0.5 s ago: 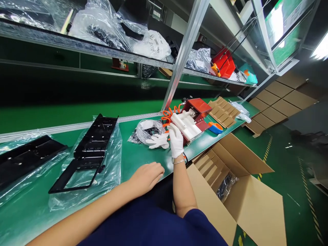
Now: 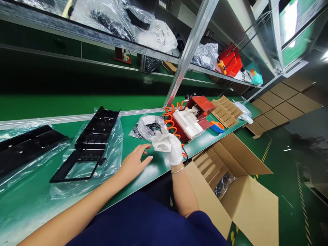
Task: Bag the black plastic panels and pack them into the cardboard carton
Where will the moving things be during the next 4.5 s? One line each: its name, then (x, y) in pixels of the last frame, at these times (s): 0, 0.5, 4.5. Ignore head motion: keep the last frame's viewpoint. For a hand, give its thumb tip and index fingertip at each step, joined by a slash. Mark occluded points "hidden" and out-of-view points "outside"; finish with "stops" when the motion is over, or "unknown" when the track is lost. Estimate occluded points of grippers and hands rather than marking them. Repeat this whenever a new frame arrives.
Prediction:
left hand: (150, 156)/(151, 149) (136, 156)/(139, 157) unknown

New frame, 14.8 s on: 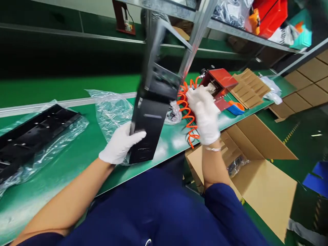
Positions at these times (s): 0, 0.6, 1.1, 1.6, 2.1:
black plastic panel with window: (156, 92) (91, 81) (135, 69) (126, 65) (128, 74)
left hand: (148, 134)/(144, 130) (119, 121)/(115, 119) (149, 126)/(130, 105) (143, 124)/(131, 110) (139, 122)/(132, 109)
right hand: (192, 106)/(188, 93) (131, 132)/(133, 119) (148, 128)/(158, 112) (143, 128)/(153, 110) (145, 126)/(154, 110)

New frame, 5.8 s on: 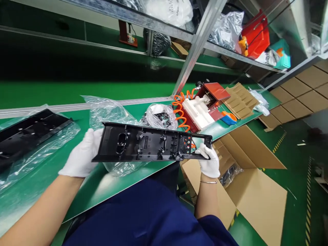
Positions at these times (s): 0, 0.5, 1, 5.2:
black plastic panel with window: (154, 143) (158, 140) (170, 150) (233, 172)
clear plastic bag: (114, 130) (113, 128) (117, 123) (234, 173)
right hand: (204, 147)/(206, 148) (215, 151)/(217, 154) (217, 159)/(219, 150) (246, 169)/(247, 171)

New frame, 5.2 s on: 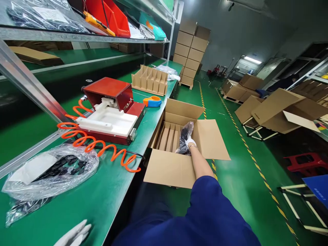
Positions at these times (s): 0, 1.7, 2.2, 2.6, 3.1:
black plastic panel with window: (186, 137) hidden hidden hidden (160, 162)
clear plastic bag: (184, 139) hidden hidden hidden (160, 163)

